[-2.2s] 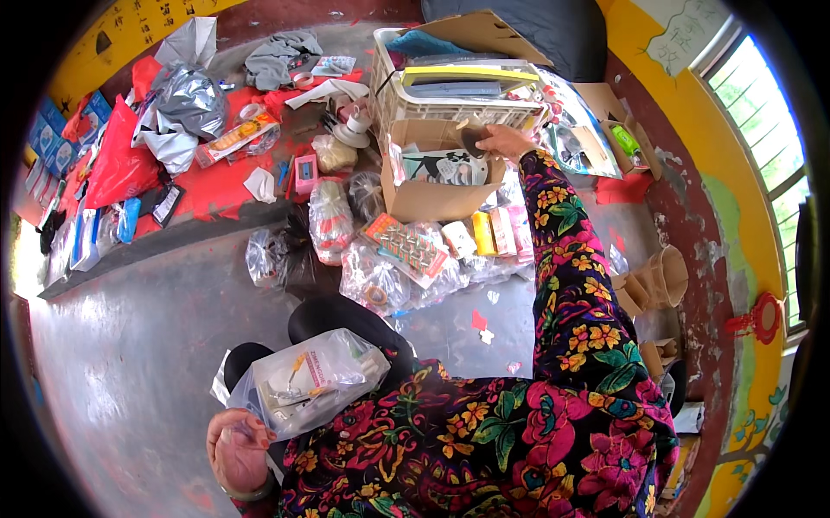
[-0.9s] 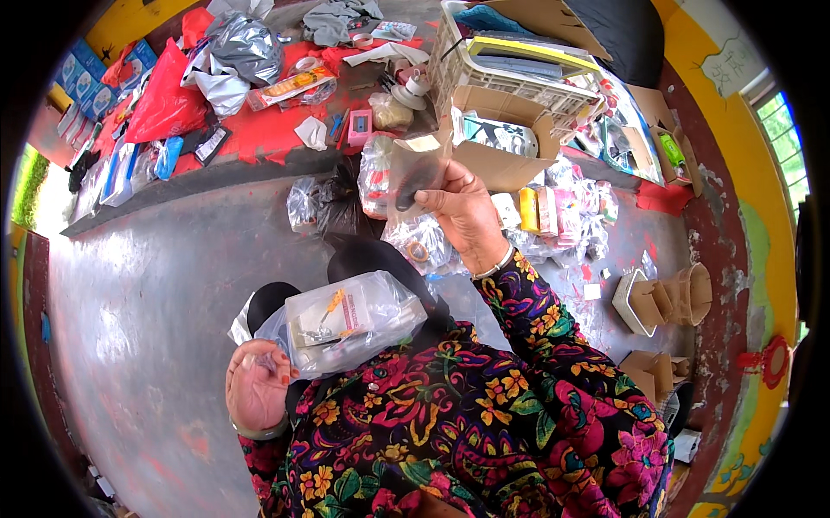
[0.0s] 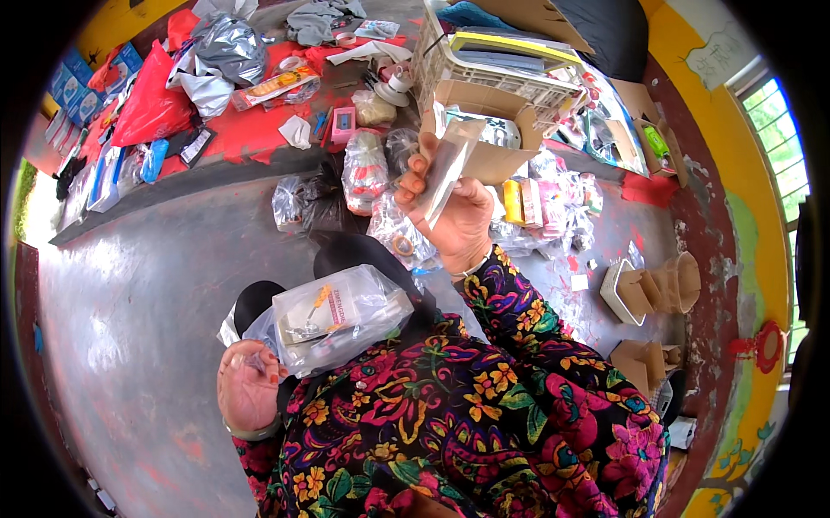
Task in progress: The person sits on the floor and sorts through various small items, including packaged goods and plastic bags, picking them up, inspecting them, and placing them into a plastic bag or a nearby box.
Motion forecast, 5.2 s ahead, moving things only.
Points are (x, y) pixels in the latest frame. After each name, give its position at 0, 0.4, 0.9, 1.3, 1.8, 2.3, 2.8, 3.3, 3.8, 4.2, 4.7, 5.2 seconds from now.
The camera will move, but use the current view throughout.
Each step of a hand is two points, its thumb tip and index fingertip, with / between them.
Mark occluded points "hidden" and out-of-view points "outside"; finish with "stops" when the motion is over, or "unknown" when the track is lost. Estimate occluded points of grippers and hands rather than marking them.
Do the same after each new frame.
clear packet with dark oval item: (447, 170) (495, 197) (520, 189) (510, 180) (516, 200) (484, 203) stops
teal false eyelash package: (490, 128) (490, 128) (490, 128) (490, 128) (490, 128) (490, 128) (490, 128) (481, 131) (482, 76) (357, 183) (271, 255) (251, 239)
left hand: (232, 358)/(255, 346) (234, 356)/(255, 345) (235, 354)/(257, 345) (231, 355)/(253, 344) (233, 355)/(253, 343) (236, 348)/(257, 339) (233, 343)/(255, 333) (234, 347)/(257, 338) (239, 346)/(260, 339) (256, 320)/(281, 302) (249, 306)/(273, 277) (271, 304)/(297, 298)
right hand: (462, 183)/(426, 138) (520, 178)/(475, 148) (556, 193)/(512, 155) (520, 186)/(510, 164) (518, 206)/(520, 196) (494, 203)/(496, 197) (503, 122)/(497, 103) (491, 135)/(486, 120) (506, 93)/(506, 79) (410, 191)/(392, 189) (328, 248)/(331, 156) (290, 229)/(288, 226)

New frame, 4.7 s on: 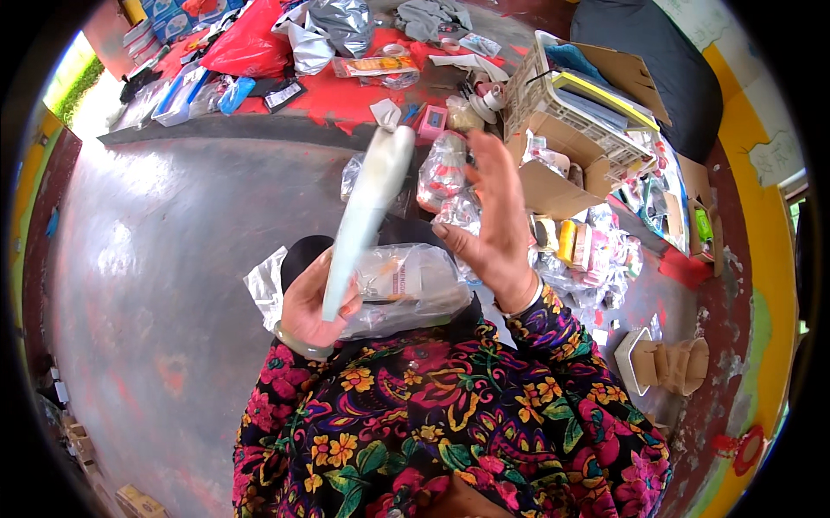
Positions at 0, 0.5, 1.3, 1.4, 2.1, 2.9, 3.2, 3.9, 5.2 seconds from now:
clear plastic bag of small packaged goods: (402, 290) (409, 292) (418, 289) (419, 289) (415, 288) stops
teal false eyelash package: (367, 218) (354, 194) (373, 188) (372, 188) (610, 172) (554, 234) (562, 233) stops
left hand: (323, 260)/(356, 240) (341, 266)/(369, 269) (332, 265)/(344, 258) (332, 266)/(344, 259) (307, 279)/(337, 269) (281, 306)/(306, 287) (277, 297)/(301, 279) (276, 295)/(299, 281) (285, 289)/(311, 278)
right hand: (439, 228)/(471, 146) (399, 199)/(395, 196) (417, 198)/(413, 193) (417, 199)/(412, 194) (623, 202)/(621, 201) (555, 247)/(551, 249) (594, 233)/(585, 242) (555, 192)/(554, 173) (577, 161)/(575, 160)

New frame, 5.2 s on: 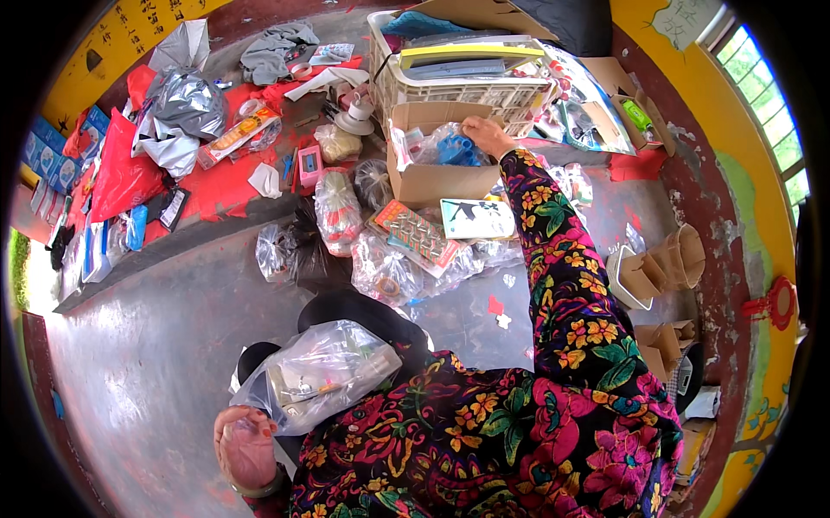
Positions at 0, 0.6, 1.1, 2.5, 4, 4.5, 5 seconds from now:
clear bag of blue items: (454, 148) (465, 117) (562, 159) hidden hidden (520, 199) (520, 199)
slim clear packet with pink and white items: (399, 148) (399, 148) (399, 148) (399, 148) (427, 111) (364, 187) (342, 220)
right hand: (463, 130)/(461, 128) (492, 101)/(489, 102) (562, 183)/(566, 183) (469, 129)/(473, 132) (427, 128)/(421, 126) (379, 204)/(366, 195) (360, 241)/(355, 233)

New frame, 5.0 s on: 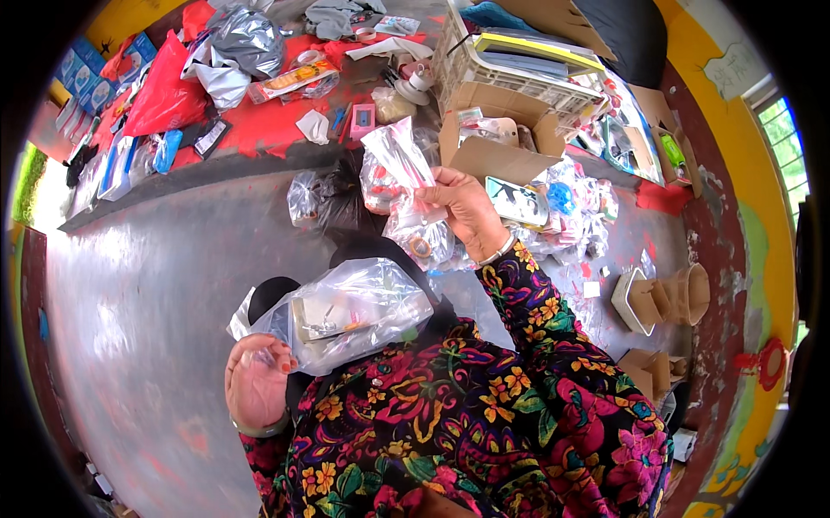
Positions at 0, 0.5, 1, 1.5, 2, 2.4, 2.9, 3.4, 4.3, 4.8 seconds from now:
clear plastic bag of small packaged goods: (348, 315) (343, 316) (328, 322) (299, 341) (307, 340) (307, 336) (309, 332) (320, 316) (337, 323) (339, 324)
slim clear packet with pink and white items: (406, 166) (397, 171) (380, 178) (308, 331) (323, 327) (314, 333) (332, 368) hidden hidden hidden
left hand: (242, 356)/(265, 339) (237, 368)/(258, 340) (235, 361)/(247, 317) (228, 359)/(236, 312) (233, 373)/(241, 320) (223, 388)/(234, 333) (241, 396)/(256, 339) (235, 393)/(253, 340) (237, 401)/(245, 356) (243, 400)/(254, 359)
right hand: (421, 188)/(416, 180) (415, 196)/(403, 183) (386, 193)/(373, 180) (332, 320)/(316, 312) (348, 303)/(337, 295) (344, 311)/(332, 303) (361, 352)/(353, 346) (363, 340)/(366, 336) (488, 127)/(483, 117) (465, 134)/(476, 123)

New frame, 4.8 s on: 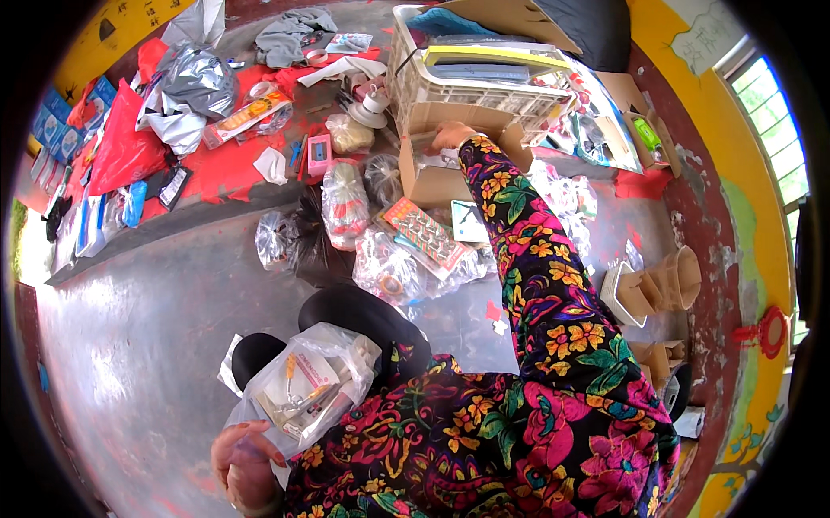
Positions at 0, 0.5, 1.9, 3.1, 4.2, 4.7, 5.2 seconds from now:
small clear case with peach round items: hidden (432, 126) (412, 167) (480, 223) stops
clear packet with red round puff: hidden hidden hidden (429, 151) (446, 148) (447, 147) (425, 219)
right hand: (428, 154)/(439, 140) (436, 143)/(438, 117) (458, 170)/(406, 170) (480, 231)/(490, 215) (441, 143)/(445, 141) (469, 147)/(451, 137) (428, 224)/(431, 208)

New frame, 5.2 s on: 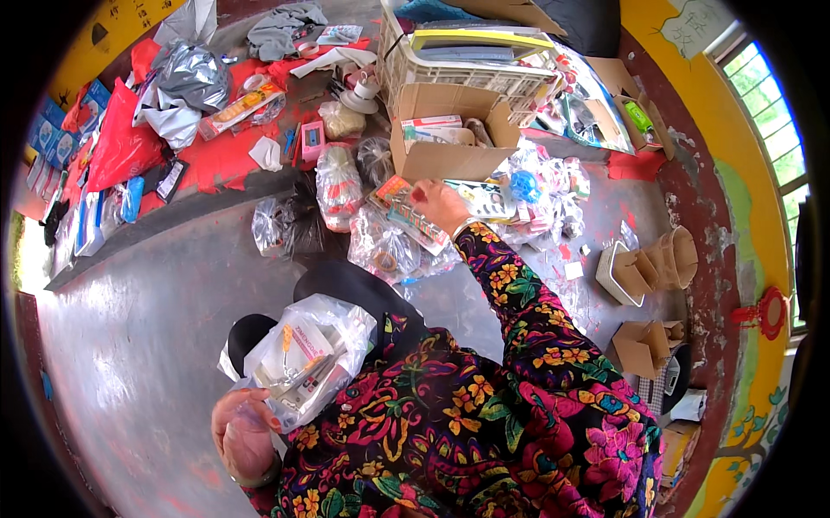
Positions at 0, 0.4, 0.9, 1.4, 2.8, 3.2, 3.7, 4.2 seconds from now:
clear plastic bag of small packaged goods: (307, 359) (307, 355) (310, 352) (309, 354) (281, 401) (287, 405) (283, 388) (287, 378)
flat white and red package: (432, 127) (432, 127) (429, 123) (429, 122) (358, 197) stops
packaged blue eyelash curler: hidden hidden hidden hidden (275, 351) (286, 361) (309, 388) (278, 397)
left hand: (227, 426)/(241, 390) (230, 421)/(246, 388) (229, 417)/(247, 383) (233, 419)/(246, 387) (210, 441)/(212, 379) (217, 438)/(215, 383) (221, 442)/(224, 384) (214, 437)/(222, 385)
right hand: (418, 201)/(420, 186) (443, 121)/(438, 121) (455, 136)/(452, 129) (459, 128)/(456, 126) (306, 317)/(296, 314) (311, 319)/(300, 320) (317, 354)/(313, 352) (360, 338)/(356, 316)

